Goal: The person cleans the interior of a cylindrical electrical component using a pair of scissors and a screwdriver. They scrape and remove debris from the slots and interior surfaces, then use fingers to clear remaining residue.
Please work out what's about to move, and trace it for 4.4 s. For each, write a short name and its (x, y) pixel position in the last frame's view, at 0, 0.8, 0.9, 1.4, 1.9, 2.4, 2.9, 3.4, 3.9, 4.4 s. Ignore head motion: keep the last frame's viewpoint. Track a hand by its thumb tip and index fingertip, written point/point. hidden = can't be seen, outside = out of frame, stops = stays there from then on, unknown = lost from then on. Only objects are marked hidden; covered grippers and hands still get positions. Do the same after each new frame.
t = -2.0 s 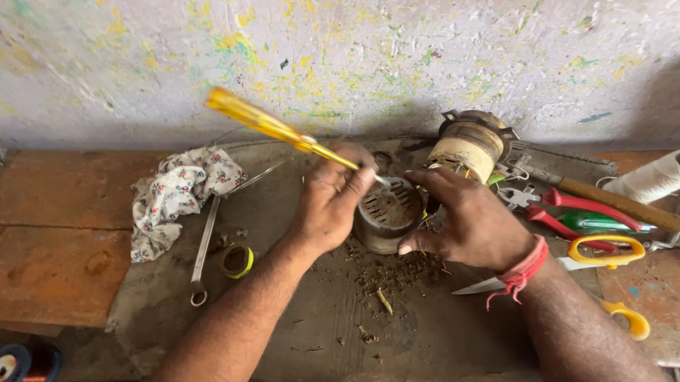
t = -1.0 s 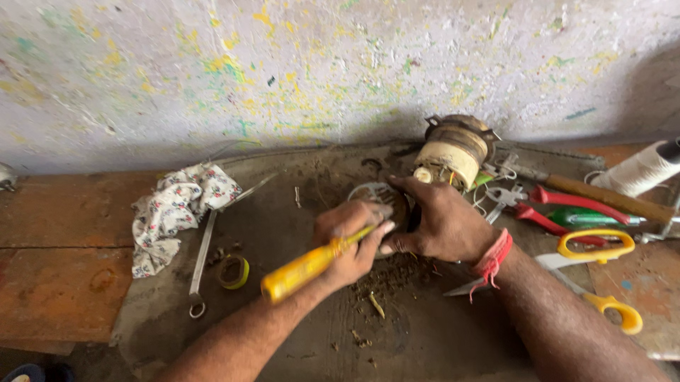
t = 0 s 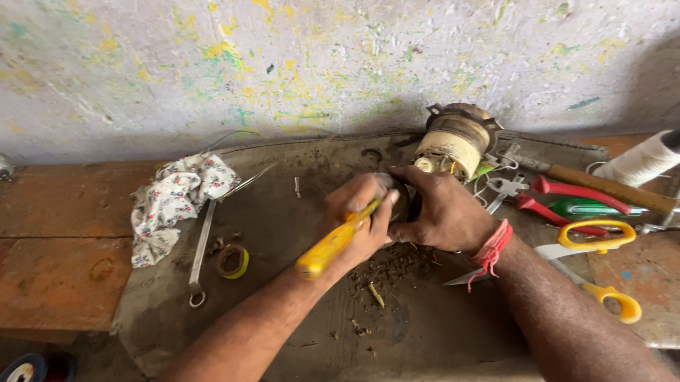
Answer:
yellow-handled screwdriver: (354, 223) (356, 257) (359, 269) (363, 243) (349, 224) (348, 212) (344, 227) (351, 220) (350, 213) (347, 220)
left hand: (395, 197)/(383, 200) (396, 215)/(382, 217) (400, 222)/(386, 225) (397, 210)/(383, 212) (394, 200)/(384, 199) (391, 198)/(381, 195) (390, 199)/(382, 194) (393, 201)/(385, 197) (390, 192)/(382, 189) (394, 201)/(385, 196)

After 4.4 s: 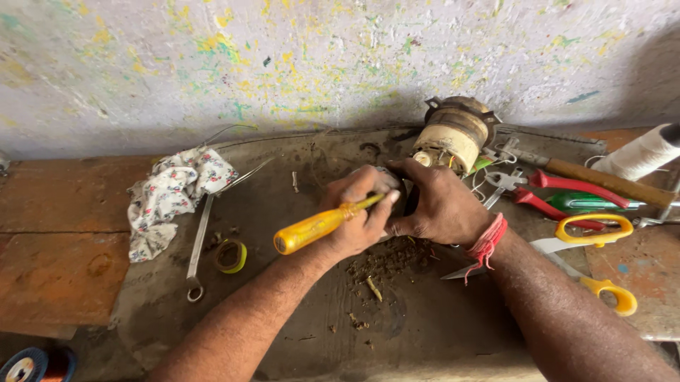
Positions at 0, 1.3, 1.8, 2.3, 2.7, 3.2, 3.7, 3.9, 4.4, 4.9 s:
yellow-handled screwdriver: (346, 211) (336, 215) (320, 218) (344, 216) (342, 226) (326, 232) (334, 214) (316, 215) (325, 216) (330, 208)
left hand: (395, 191)/(385, 187) (385, 205)/(378, 198) (380, 204)/(379, 199) (385, 208)/(379, 201) (392, 208)/(389, 201) (384, 209)/(381, 202) (381, 206)/(380, 201) (374, 209)/(369, 204) (379, 212)/(378, 202) (376, 203)/(373, 197)

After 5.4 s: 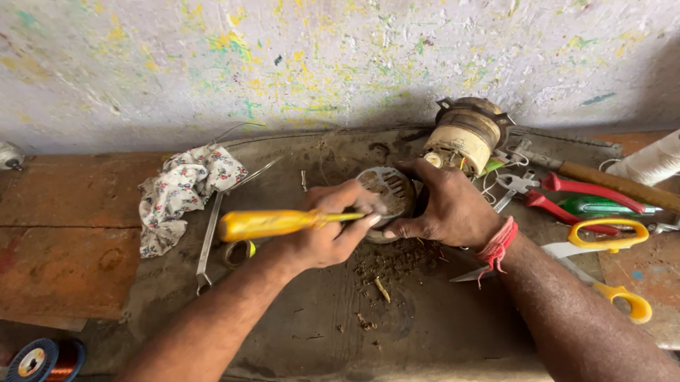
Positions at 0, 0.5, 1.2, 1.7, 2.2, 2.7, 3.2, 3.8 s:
yellow-handled screwdriver: (313, 219) (328, 218) (327, 217) (348, 213) (353, 223) (362, 240) (357, 229) (362, 212)
left hand: (377, 213)/(372, 208) (380, 216)/(382, 209) (385, 206)/(386, 200) (392, 204)/(384, 198) (398, 201)/(396, 195) (406, 213)/(399, 211) (402, 196)/(394, 197) (405, 217)/(393, 213)

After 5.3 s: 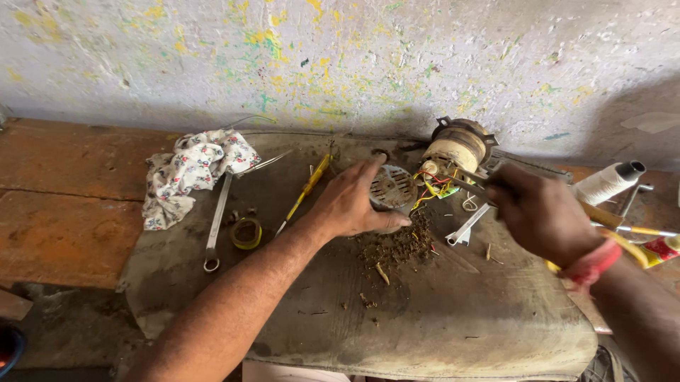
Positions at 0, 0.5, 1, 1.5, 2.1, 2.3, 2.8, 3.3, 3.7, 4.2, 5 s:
yellow-handled scissors: (552, 220) (481, 198) (485, 197) (485, 196) (485, 220) (479, 201) (486, 211) (481, 240) (480, 237) (482, 217) (474, 203)
left hand: (406, 225)/(380, 152) (406, 227)/(380, 160) (405, 229)/(381, 162) (406, 226)/(382, 161) (408, 228)/(383, 161) (408, 229)/(382, 162) (408, 229)/(383, 161) (408, 229)/(382, 161) (408, 228)/(383, 161) (408, 232)/(386, 162) (407, 236)/(363, 140)
right hand: (492, 193)/(494, 192) (420, 178)/(424, 170) (429, 177)/(433, 175) (426, 187)/(424, 186) (428, 206)/(424, 201) (423, 181)/(424, 179) (426, 192)/(427, 193) (422, 208)/(423, 207) (422, 205)/(421, 203) (419, 191)/(419, 192) (404, 197)/(412, 175)

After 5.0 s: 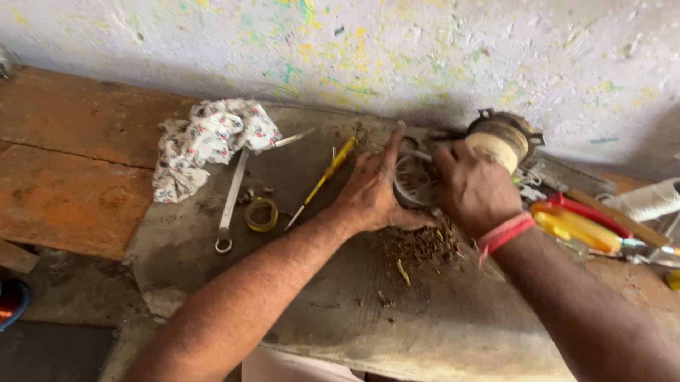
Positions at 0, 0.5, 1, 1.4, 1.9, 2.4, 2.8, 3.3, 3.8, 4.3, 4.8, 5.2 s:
yellow-handled scissors: (516, 207) (512, 221) (521, 210) (514, 215) (514, 209) (516, 212) (515, 215) (515, 210) (517, 202) (513, 199) (513, 217) (515, 210)
right hand: (433, 192)/(445, 169) (432, 191)/(443, 171) (437, 202)/(451, 178) (428, 195)/(437, 175) (430, 195)/(440, 181) (425, 198)/(439, 191) (425, 198)/(434, 187) (424, 201)/(437, 192) (423, 193)/(440, 180) (434, 189)/(443, 168) (425, 194)/(436, 175) (429, 190)/(429, 167)

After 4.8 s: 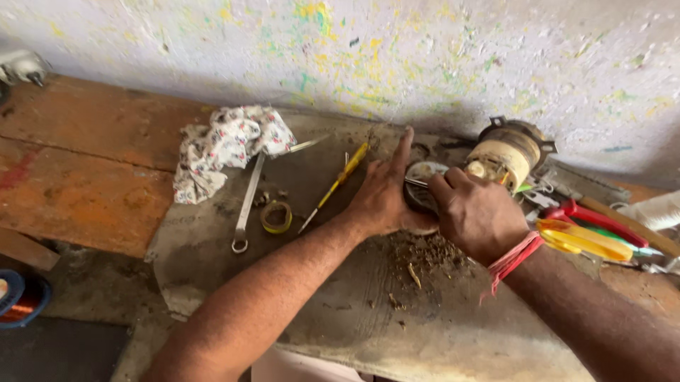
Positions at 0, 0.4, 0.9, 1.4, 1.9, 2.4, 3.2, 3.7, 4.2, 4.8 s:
yellow-handled scissors: (521, 221) (523, 214) (531, 223) (527, 246) (535, 219) (582, 264) (598, 289) stops
left hand: (435, 231)/(402, 127) (437, 233)/(399, 128) (436, 229)/(396, 125) (434, 230)/(396, 127) (437, 233)/(397, 130) (408, 241)/(416, 148) (458, 237)/(446, 171) (481, 274)/(483, 225) (463, 258)/(460, 246) (329, 195)/(320, 181)
right hand: (432, 198)/(442, 179) (436, 193)/(436, 171) (451, 195)/(454, 183) (440, 200)/(443, 194) (455, 199)/(458, 192) (504, 230)/(506, 225) (508, 254)/(515, 244) (509, 255)/(518, 245) (513, 252)/(522, 244) (518, 249)/(527, 244)

